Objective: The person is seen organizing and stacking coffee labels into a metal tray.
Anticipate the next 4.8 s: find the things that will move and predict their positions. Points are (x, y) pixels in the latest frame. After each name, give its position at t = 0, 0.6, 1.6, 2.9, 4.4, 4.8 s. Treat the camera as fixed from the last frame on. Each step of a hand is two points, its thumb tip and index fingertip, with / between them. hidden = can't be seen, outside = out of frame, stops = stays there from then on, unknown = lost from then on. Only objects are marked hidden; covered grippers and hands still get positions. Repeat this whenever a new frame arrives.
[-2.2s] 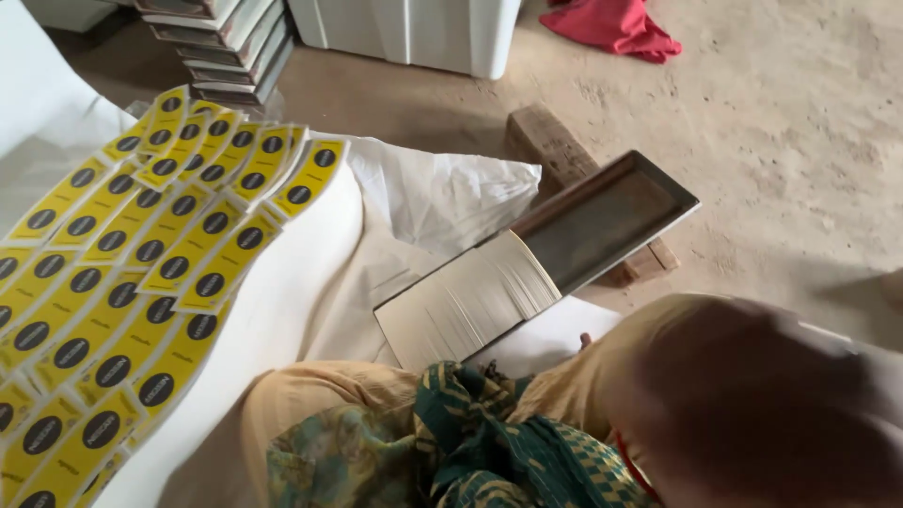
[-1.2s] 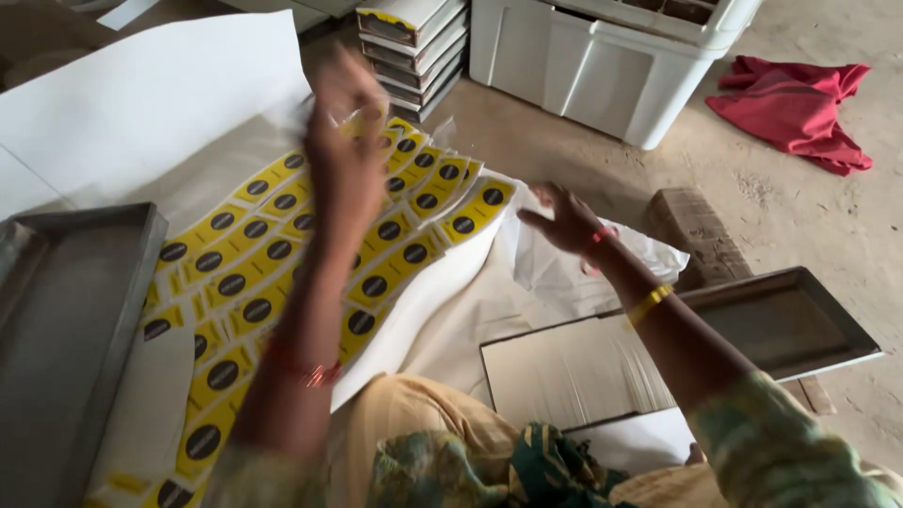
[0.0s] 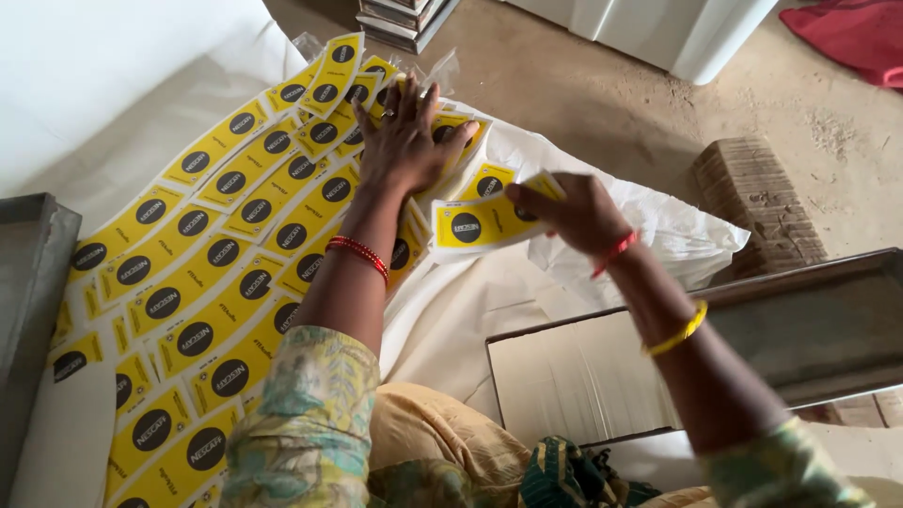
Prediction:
bunch of yellow labels: (494, 220) (579, 260) (571, 259) hidden hidden hidden
bunch of yellow labels: (483, 188) (483, 188) (472, 194) (574, 251) stops
left hand: (474, 127)/(431, 80) (480, 126)/(438, 80) (487, 131)/(428, 80) (487, 127)/(432, 75) (486, 164)/(443, 73) (488, 163)/(444, 70)
right hand: (519, 193)/(529, 207) (594, 240)/(602, 249) (474, 178)/(492, 174) (537, 191)/(550, 164) (481, 219)/(506, 206) (505, 206)/(515, 194)

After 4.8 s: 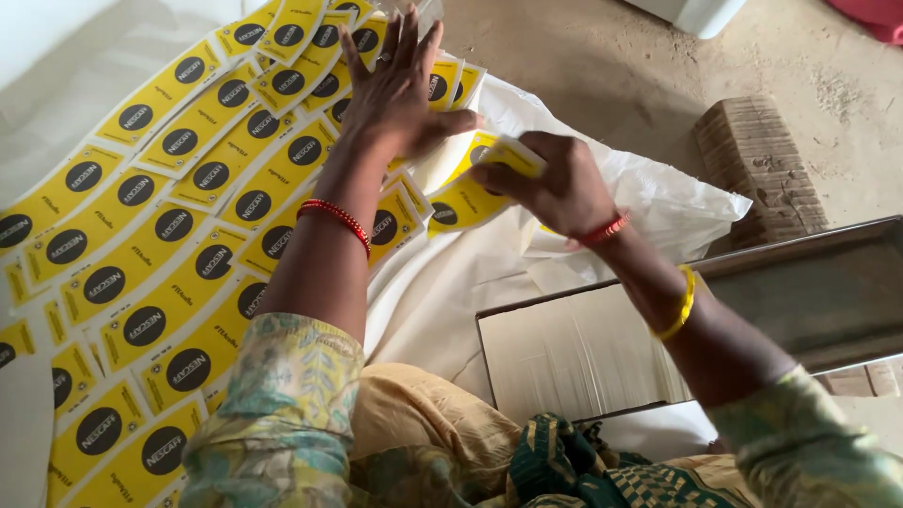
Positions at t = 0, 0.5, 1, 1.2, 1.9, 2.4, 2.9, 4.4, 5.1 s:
bunch of yellow labels: (480, 190) (632, 166) (569, 143) (548, 175) stops
left hand: (481, 127)/(432, 14) (462, 114)/(423, 13) (459, 117)/(415, 19) (460, 114)/(414, 18) (463, 137)/(445, 18) (451, 155)/(463, 26) outside (169, 11)/(142, 46) (472, 109)/(445, 25)
right hand: (499, 176)/(510, 163) (661, 156)/(657, 164) (591, 135)/(589, 149) (568, 162)/(576, 171) (468, 162)/(492, 126) (475, 172)/(492, 127) (451, 227)/(469, 191) (429, 230)/(438, 194) (475, 140)/(487, 113)

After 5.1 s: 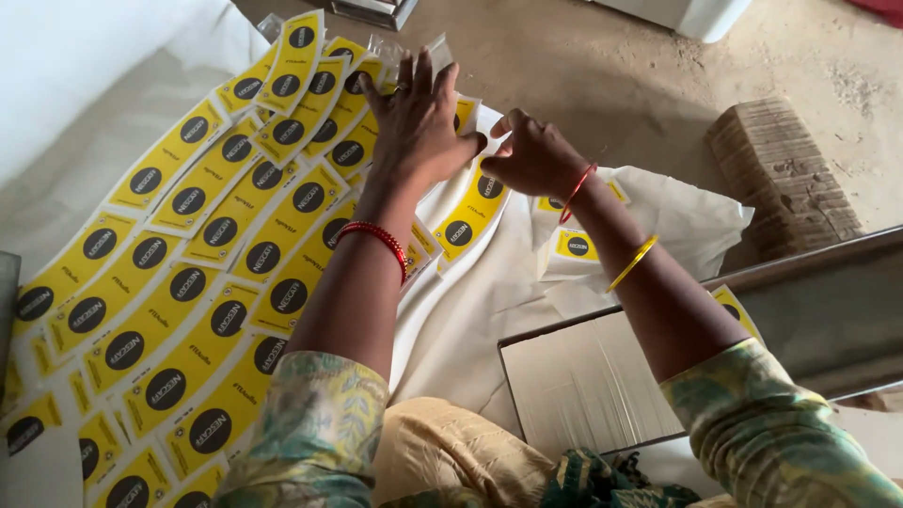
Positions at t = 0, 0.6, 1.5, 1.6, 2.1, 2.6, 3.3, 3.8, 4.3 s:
bunch of yellow labels: (474, 210) (487, 234) (560, 212) (560, 212) (560, 212) (560, 212) (560, 212) hidden hidden
bunch of yellow labels: hidden hidden (468, 211) (468, 211) (466, 210) (480, 234) (596, 171) (618, 176) (618, 176)
left hand: (482, 140)/(447, 58) (478, 134)/(446, 65) (469, 130)/(445, 65) stops
right hand: (488, 168)/(498, 138) (517, 208)/(531, 174) (571, 165)/(587, 137) (526, 167)/(531, 138) (470, 192)/(496, 165) (483, 235)/(502, 204) (619, 153)/(624, 170) (508, 179)/(517, 146) (468, 198)/(484, 174)

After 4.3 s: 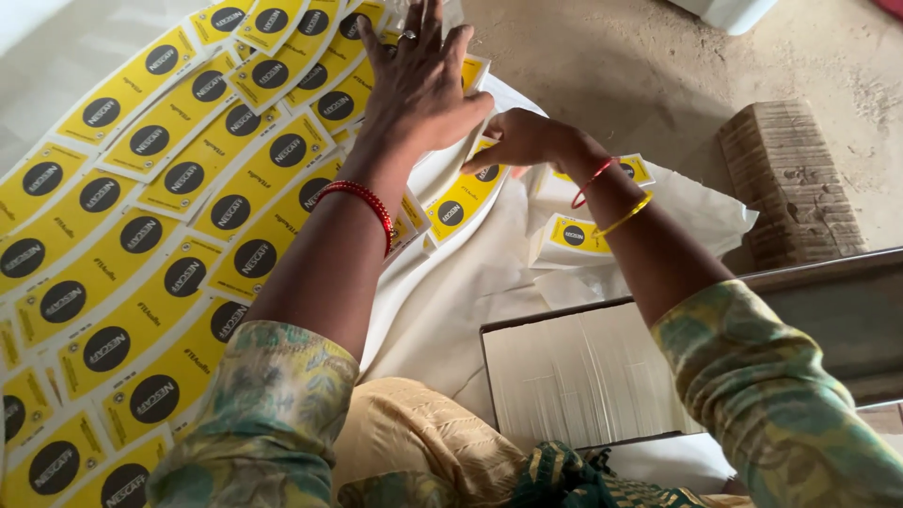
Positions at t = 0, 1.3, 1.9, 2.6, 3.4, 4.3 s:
bunch of yellow labels: (468, 192) (605, 158) stops
bunch of yellow labels: hidden (466, 192) (463, 194) (475, 217) (610, 227) (580, 225)
right hand: (467, 176)/(486, 154) (624, 158)/(647, 152) (480, 173)/(496, 139) (458, 227)/(488, 191) (623, 221)/(628, 225) (472, 177)/(480, 170)

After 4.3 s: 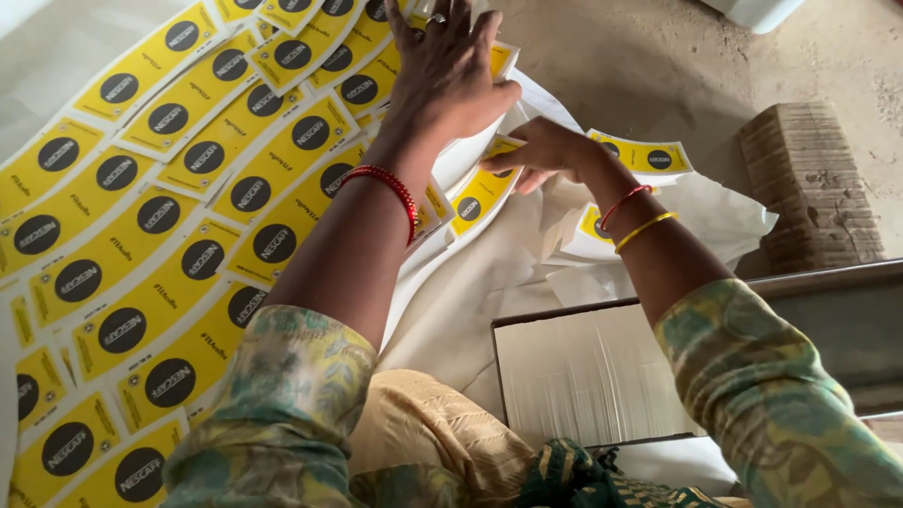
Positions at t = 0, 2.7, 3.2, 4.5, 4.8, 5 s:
bunch of yellow labels: (484, 188) (653, 234) stops
bunch of yellow labels: hidden (484, 208) (692, 144) (651, 149) stops
right hand: (487, 170)/(494, 164) (485, 217)/(499, 188) (707, 145)/(711, 148) (483, 199)/(497, 186) (475, 198)/(488, 189) (470, 218)/(489, 185)

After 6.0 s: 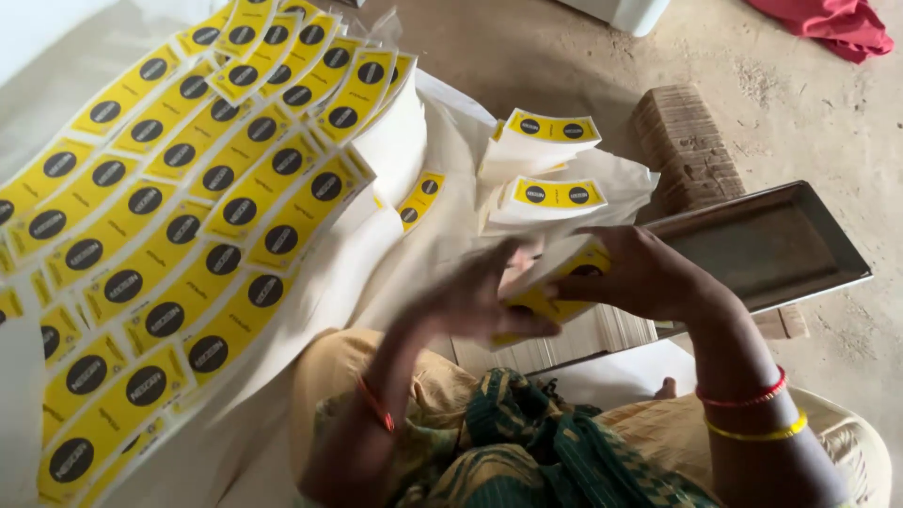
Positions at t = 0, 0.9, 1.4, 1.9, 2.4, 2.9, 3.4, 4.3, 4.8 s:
bunch of yellow labels: (553, 286) outside outside outside (840, 283) (832, 256) (800, 266) (736, 271) (703, 268)
left hand: (544, 334)/(528, 237) outside/(286, 457) (347, 496)/(326, 461) (366, 475)/(355, 423) (633, 313)/(658, 306) (648, 292)/(647, 290) (629, 291)/(631, 290) (637, 315)/(623, 301) (610, 244)/(600, 240)
right hand: (551, 293)/(557, 265) (393, 484)/(360, 443) outside (413, 488)/(403, 437) (762, 274)/(760, 273) (742, 261)/(738, 268) (718, 267)/(721, 270) (669, 280)/(695, 272) (645, 288)/(670, 272)

